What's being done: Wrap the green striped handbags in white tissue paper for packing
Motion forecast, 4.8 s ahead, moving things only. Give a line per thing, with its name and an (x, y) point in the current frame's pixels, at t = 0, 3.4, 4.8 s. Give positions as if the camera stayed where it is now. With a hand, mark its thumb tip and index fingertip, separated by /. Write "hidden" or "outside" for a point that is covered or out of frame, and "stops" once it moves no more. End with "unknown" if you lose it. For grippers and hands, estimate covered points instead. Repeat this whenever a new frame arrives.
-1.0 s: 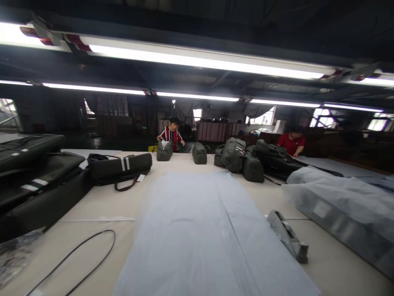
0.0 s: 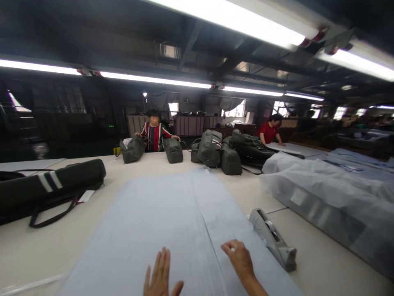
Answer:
white tissue paper sheet: (169, 234) (169, 234) (176, 227)
right hand: (224, 245)/(224, 250) (207, 235)/(206, 234) (190, 214)/(188, 211)

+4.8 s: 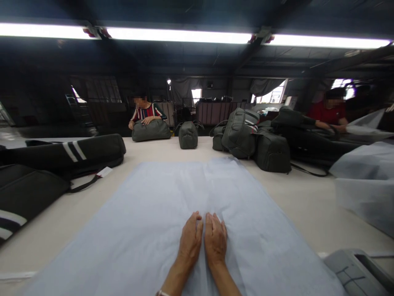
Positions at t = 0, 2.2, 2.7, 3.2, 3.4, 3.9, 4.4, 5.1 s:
white tissue paper sheet: (188, 230) (185, 220) stops
piece of clear tape: hidden hidden hidden hidden hidden outside (282, 233) (211, 182)
left hand: (199, 222)/(200, 216) (210, 233)/(205, 216) (209, 233)/(202, 215) (203, 234)/(206, 222) (196, 235)/(207, 230) unknown

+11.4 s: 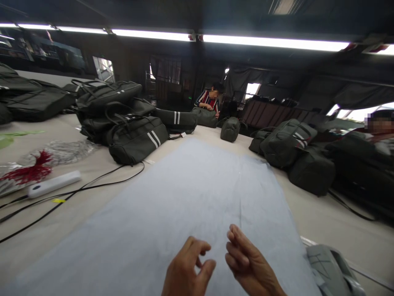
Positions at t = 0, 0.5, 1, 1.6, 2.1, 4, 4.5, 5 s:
piece of clear tape: (230, 230) (226, 257) (220, 215) (219, 216) hidden hidden hidden hidden
left hand: (204, 264)/(208, 254) (215, 259)/(222, 265) (216, 211)/(213, 213) (198, 217)/(208, 203) (208, 209)/(207, 193) outside outside outside
right hand: (235, 231)/(233, 231) (237, 265)/(233, 261) (222, 217)/(223, 216) (230, 208)/(233, 209) (212, 194)/(217, 185) outside outside outside

